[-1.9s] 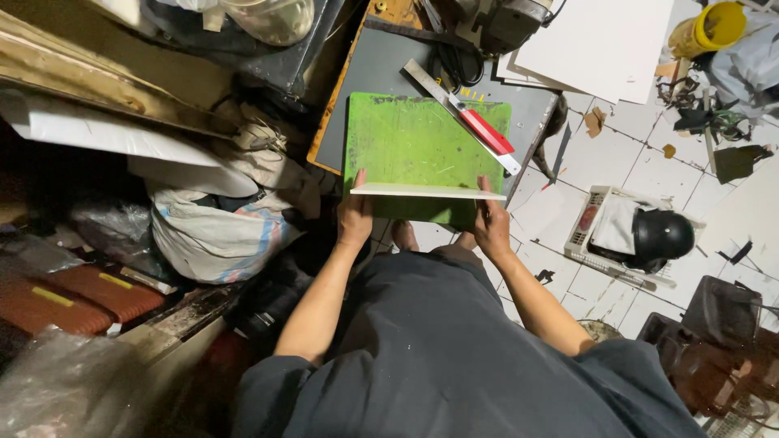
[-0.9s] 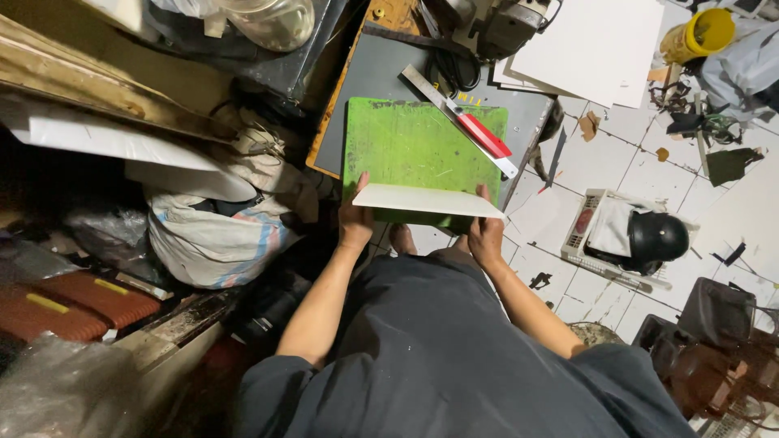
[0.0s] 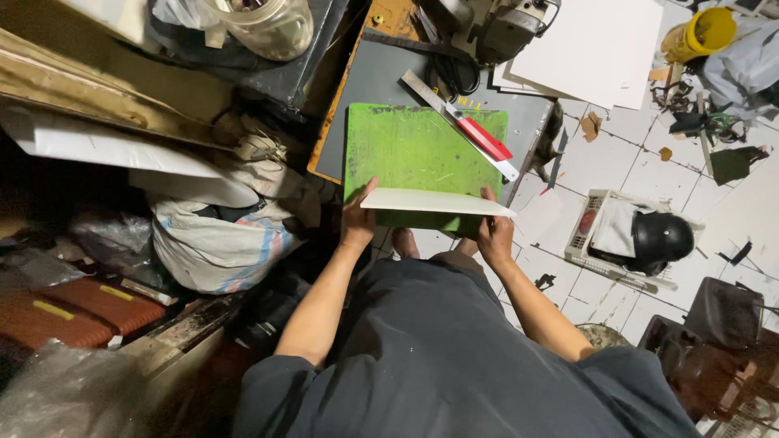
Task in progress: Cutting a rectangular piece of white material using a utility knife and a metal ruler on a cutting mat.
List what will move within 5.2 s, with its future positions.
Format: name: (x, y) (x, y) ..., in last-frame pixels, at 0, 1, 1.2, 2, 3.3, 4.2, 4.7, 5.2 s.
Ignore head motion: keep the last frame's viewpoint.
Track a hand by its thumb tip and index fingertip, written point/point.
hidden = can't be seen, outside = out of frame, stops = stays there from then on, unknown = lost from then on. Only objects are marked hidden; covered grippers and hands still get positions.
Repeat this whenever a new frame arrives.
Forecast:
white rectangular board: (436, 202) (422, 181) (422, 176) (415, 168) stops
metal ruler: (460, 125) (460, 125) (460, 125) (460, 125) (460, 125) (502, 140) (469, 152) (442, 144)
red utility knife: (481, 134) (481, 134) (481, 134) (481, 134) (500, 152) (568, 151) (537, 187) (486, 191)
left hand: (372, 199)/(376, 178) (377, 153)/(380, 148) (381, 143)/(382, 139) (351, 178)/(342, 170) (393, 234)/(384, 226) (403, 233)/(399, 231) (410, 233)/(407, 231) (411, 241)/(401, 232)
right hand: (485, 219)/(485, 185) (424, 241)/(428, 243) (419, 234)/(423, 238) (452, 202)/(455, 196) (488, 167)/(512, 155) (556, 153)/(567, 159) (525, 203)/(523, 191) (472, 199)/(486, 183)

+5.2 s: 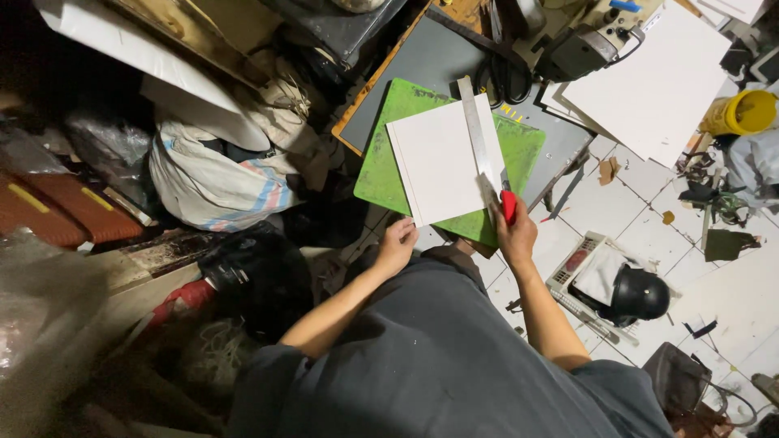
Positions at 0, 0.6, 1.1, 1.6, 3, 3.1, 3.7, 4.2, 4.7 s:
white rectangular board: (448, 159) (449, 158) (449, 158) (450, 157) (451, 157) (453, 156) (455, 159) (457, 153) (470, 149)
metal ruler: (480, 144) (481, 149) (481, 150) (481, 150) (485, 148) (486, 148) (488, 150) (509, 151) (563, 125)
red utility knife: (508, 203) (509, 198) (508, 199) (511, 198) (513, 198) (514, 199) (516, 199) (541, 216) (591, 218)
left hand: (419, 231)/(410, 219) (422, 235)/(415, 218) (424, 238)/(416, 220) (384, 132)/(372, 128) (399, 151)/(387, 147) (400, 154)/(389, 151) (414, 139)/(402, 140) (415, 146)/(410, 140) (410, 164)/(407, 158)
right hand: (492, 207)/(510, 195) (491, 206)/(513, 191) (490, 206)/(511, 192) (493, 206)/(510, 191) (496, 204)/(513, 190) (495, 204)/(513, 190) (496, 204)/(512, 187) (524, 222)/(525, 213) (561, 218)/(567, 208)

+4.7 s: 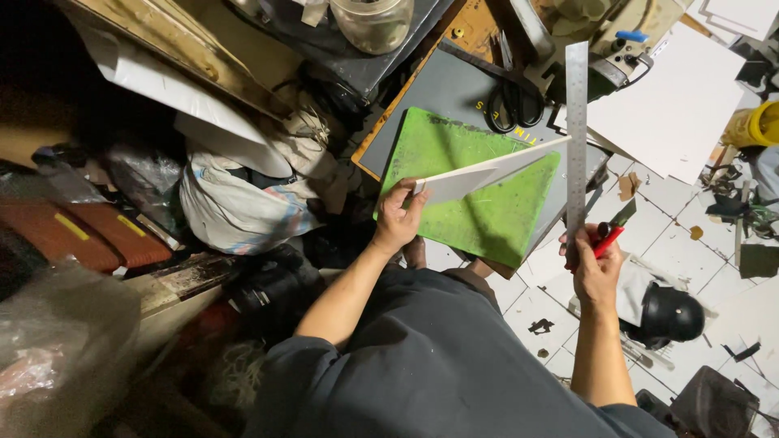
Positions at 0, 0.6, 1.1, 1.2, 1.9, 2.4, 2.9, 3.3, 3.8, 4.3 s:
white rectangular board: (484, 174) (497, 189) (465, 178) (463, 177) (467, 173) stops
metal ruler: (576, 148) (578, 160) (557, 173) (542, 177) (508, 185) stops
red utility knife: (610, 238) (609, 240) (588, 243) (576, 242) (538, 241) (524, 235) stops
left hand: (427, 190)/(424, 184) (433, 199)/(432, 193) (423, 168)/(416, 161) (422, 164)/(414, 158) (423, 165)/(407, 154) (413, 157)/(398, 145) (418, 166)/(400, 151) (456, 182)/(446, 145) (453, 185)/(449, 141) (455, 184)/(450, 137)
right hand: (579, 238)/(584, 228) (581, 239)/(582, 233) (563, 242)/(566, 240) (551, 243)/(552, 242) (519, 240)/(522, 239) (510, 243)/(526, 224) (510, 244)/(525, 223) (511, 245)/(525, 225) stops

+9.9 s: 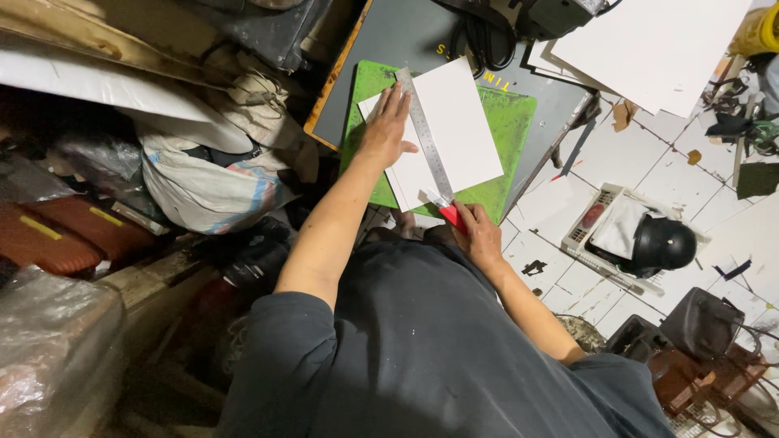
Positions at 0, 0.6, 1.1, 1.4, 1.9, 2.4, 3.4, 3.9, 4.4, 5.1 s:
left hand: (416, 150)/(408, 92) (416, 151)/(407, 92) (416, 151)/(407, 92) (417, 151)/(408, 92) (417, 151)/(408, 92) (418, 150)/(409, 91) (417, 151)/(408, 92) (416, 151)/(408, 93) (417, 151)/(409, 92) (432, 165)/(408, 95)

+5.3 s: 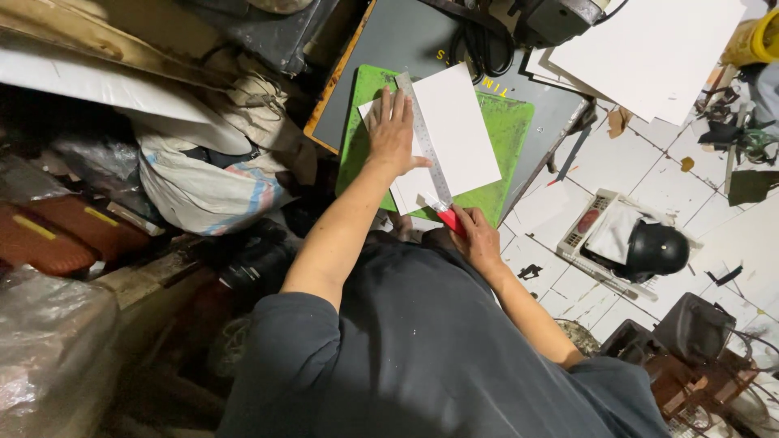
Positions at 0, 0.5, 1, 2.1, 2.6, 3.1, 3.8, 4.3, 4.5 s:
red utility knife: (447, 217) (446, 217) (470, 187) (419, 94) (427, 117) (461, 212) (422, 93) (418, 93) (427, 120)
left hand: (430, 166)/(408, 100) (432, 168)/(410, 104) (425, 163)/(409, 106) (411, 167)/(408, 112) (417, 175)/(411, 105) (432, 170)/(412, 102) (429, 175)/(408, 107) (429, 173)/(412, 112) (419, 163)/(413, 104)
right hand: (452, 233)/(453, 205) (452, 233)/(452, 206) (465, 205)/(475, 182) (430, 121)/(425, 90) (440, 144)/(431, 115) (473, 249)/(467, 213) (433, 120)/(426, 90) (429, 116)/(421, 91) (441, 151)/(432, 115)

